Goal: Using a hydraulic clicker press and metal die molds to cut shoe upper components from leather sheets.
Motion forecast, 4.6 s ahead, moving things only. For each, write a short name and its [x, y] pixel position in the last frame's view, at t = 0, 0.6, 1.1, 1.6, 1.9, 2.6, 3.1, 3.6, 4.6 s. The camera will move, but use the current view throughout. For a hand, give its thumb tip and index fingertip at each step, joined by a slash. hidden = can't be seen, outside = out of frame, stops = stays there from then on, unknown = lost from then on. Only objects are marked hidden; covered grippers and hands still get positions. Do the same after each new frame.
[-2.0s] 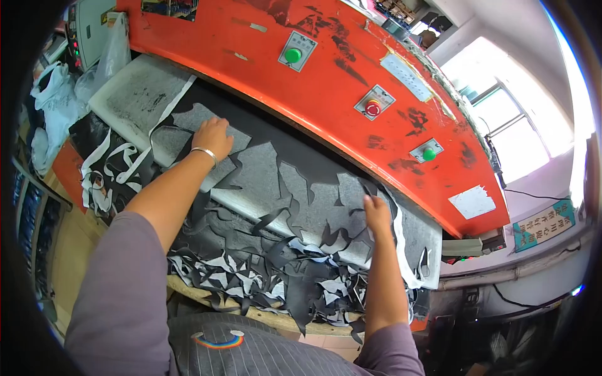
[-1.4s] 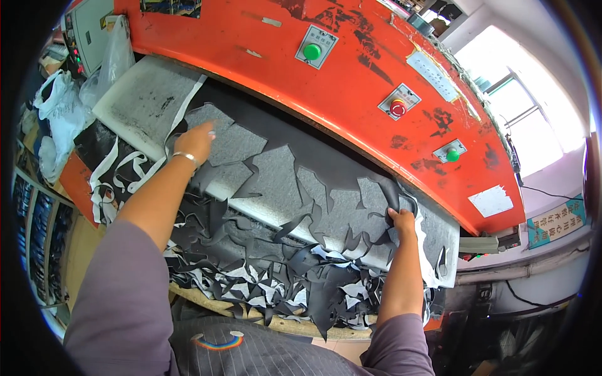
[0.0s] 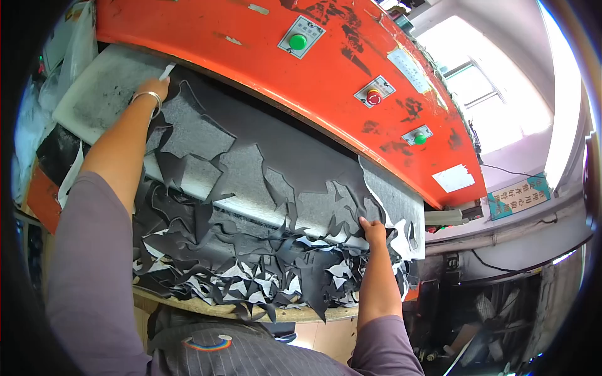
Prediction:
metal cutting die: hidden hidden [373, 270] [379, 271] [383, 286] [327, 198] [329, 193] [332, 189] [331, 188]
large black leather sheet: [273, 146] [264, 146] [278, 155] [260, 147] stops
left hand: [174, 81]/[158, 88] [154, 125]/[138, 121] [280, 184]/[279, 150] [315, 319]/[301, 294] [326, 276]/[317, 260] [304, 220]/[305, 196] [318, 208]/[313, 193] [316, 202]/[315, 189] [315, 200]/[314, 189]
right hand: [360, 219]/[368, 229] [372, 229]/[378, 240] [377, 279]/[378, 272] [388, 282]/[381, 278] [392, 277]/[396, 275] [347, 196]/[352, 180] [347, 198]/[350, 184] [354, 196]/[364, 182] [348, 195]/[355, 184]

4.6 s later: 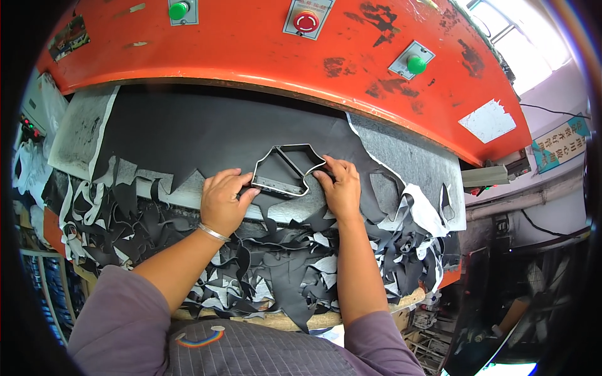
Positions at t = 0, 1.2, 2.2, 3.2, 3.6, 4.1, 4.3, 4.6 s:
metal cutting die: [287, 170] [289, 170] hidden [249, 245] [260, 197] [293, 230] [254, 212] [217, 187]
sliding press table with grey cutting board: [252, 207] [252, 207] [252, 207] [227, 200] [213, 204] stops
cut black leather shoe piece: hidden hidden hidden hidden hidden [295, 217] [261, 290] [257, 271]
left hand: [255, 192]/[249, 179] [253, 188]/[250, 183] [62, 168]/[73, 178] [224, 342]/[213, 331] [223, 216]/[230, 217] [262, 206]/[261, 213] [241, 276]/[234, 273] [208, 261]/[201, 241]
right hand: [317, 175]/[325, 158] [318, 173]/[327, 160] [529, 180]/[549, 178] [253, 352]/[252, 335] [265, 184]/[290, 179] [303, 209]/[300, 204] [264, 199]/[272, 194] [216, 184]/[223, 175]

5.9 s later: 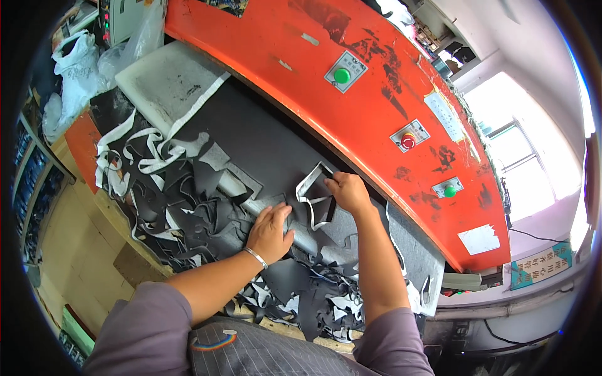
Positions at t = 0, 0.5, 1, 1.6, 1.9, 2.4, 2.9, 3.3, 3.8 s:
metal cutting die: [316, 196] [316, 197] [328, 193] [334, 190] [333, 189] [332, 186] [332, 191] [332, 191] hidden
sliding press table with grey cutting board: [256, 209] [256, 209] [256, 209] [256, 209] [256, 209] [256, 209] [256, 209] [256, 209] [277, 197]
right hand: [326, 184]/[334, 188] [330, 192]/[332, 202] [331, 214]/[343, 175] [333, 212]/[343, 176] unknown

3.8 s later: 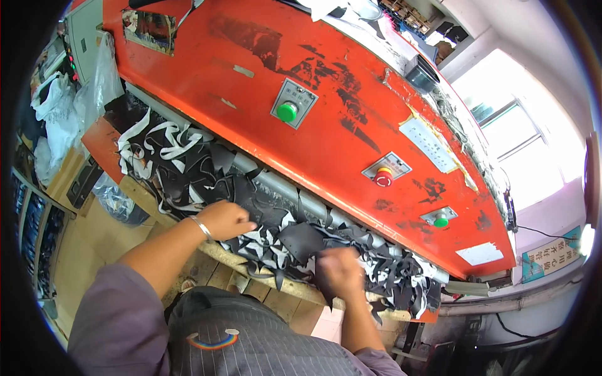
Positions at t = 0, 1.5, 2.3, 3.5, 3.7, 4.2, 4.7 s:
metal cutting die: hidden [273, 206] [265, 150] [277, 143] [274, 144] [275, 145] [264, 145]
sliding press table with grey cutting board: [277, 186] [261, 201] stops
cut black leather shoe piece: hidden [273, 213] [241, 236] stops
left hand: [251, 227]/[235, 229] [265, 225]/[279, 188] [240, 168]/[242, 149] [254, 158]/[255, 152] stops
right hand: [326, 264]/[331, 252] [272, 211]/[272, 213] [274, 159]/[295, 146] [275, 174]/[298, 149] [276, 174]/[297, 152] [289, 175]/[302, 152] [273, 144]/[263, 142]

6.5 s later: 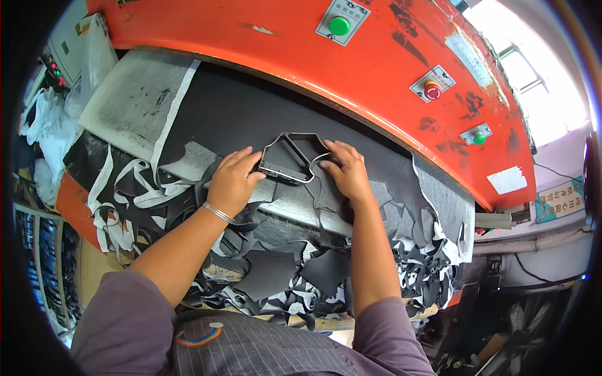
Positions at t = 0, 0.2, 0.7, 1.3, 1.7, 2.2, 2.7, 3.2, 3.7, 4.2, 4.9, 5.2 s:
metal cutting die: [293, 157] [302, 154] [311, 149] [319, 148] [320, 155] [318, 151] [319, 152] [316, 150] [320, 154] [327, 163] [313, 194] [306, 209]
sliding press table with grey cutting board: [280, 205] [280, 205] [280, 205] [280, 205] [280, 205] [280, 205] [280, 205] [280, 205] [280, 205] [280, 205] [280, 205] [291, 196]
left hand: [261, 177]/[258, 154] [266, 172]/[263, 151] [269, 168]/[265, 156] [278, 166]/[273, 159] [278, 170]/[275, 161] [277, 168]/[274, 158] [280, 169]/[277, 159] [277, 167]/[273, 158] [279, 171]/[275, 163] [279, 177]/[274, 168] [365, 191]/[335, 199] [299, 327]/[285, 325]
right hand: [324, 164]/[332, 141] [324, 157]/[329, 140] [328, 152]/[334, 137] [341, 153]/[343, 139] [344, 156]/[345, 143] [345, 155]/[347, 142] [346, 154]/[346, 141] [349, 152]/[345, 141] [342, 157]/[343, 143] [343, 167]/[349, 146] [523, 224]/[526, 223] [336, 332]/[340, 318]

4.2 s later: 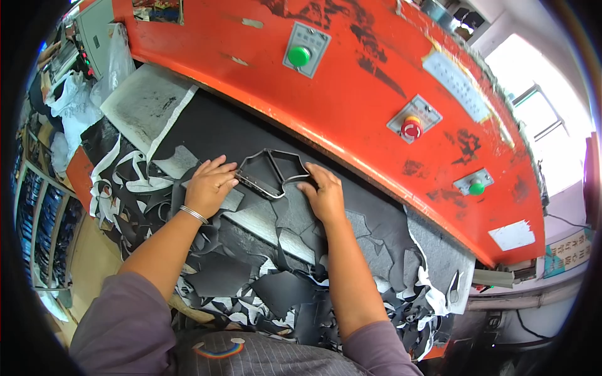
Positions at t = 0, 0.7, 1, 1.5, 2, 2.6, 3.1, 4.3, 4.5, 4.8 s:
metal cutting die: [271, 173] [247, 197] [236, 208] [217, 229] [252, 190] [334, 232] [310, 277] [204, 138] [208, 140] [215, 139]
sliding press table with grey cutting board: [263, 224] [263, 224] [263, 214] [265, 207] [254, 210] stops
cut black leather shoe piece: hidden hidden hidden hidden hidden [316, 207] [237, 290] [221, 271] stops
left hand: [234, 182]/[234, 174] [231, 176]/[215, 182] [216, 323]/[207, 318] [217, 337]/[212, 331] [213, 193]/[219, 191] [294, 229]/[288, 198] [231, 296]/[223, 291] [180, 151]/[181, 142] [183, 152]/[183, 145] [186, 152]/[184, 146]
right hand: [300, 185]/[311, 165] [504, 267]/[513, 267] [254, 343]/[257, 330] [225, 350]/[228, 337] [239, 207]/[248, 198] [348, 226]/[344, 223] [312, 260]/[320, 253] [240, 153]/[248, 133] [246, 153]/[251, 137] [250, 151]/[255, 136]

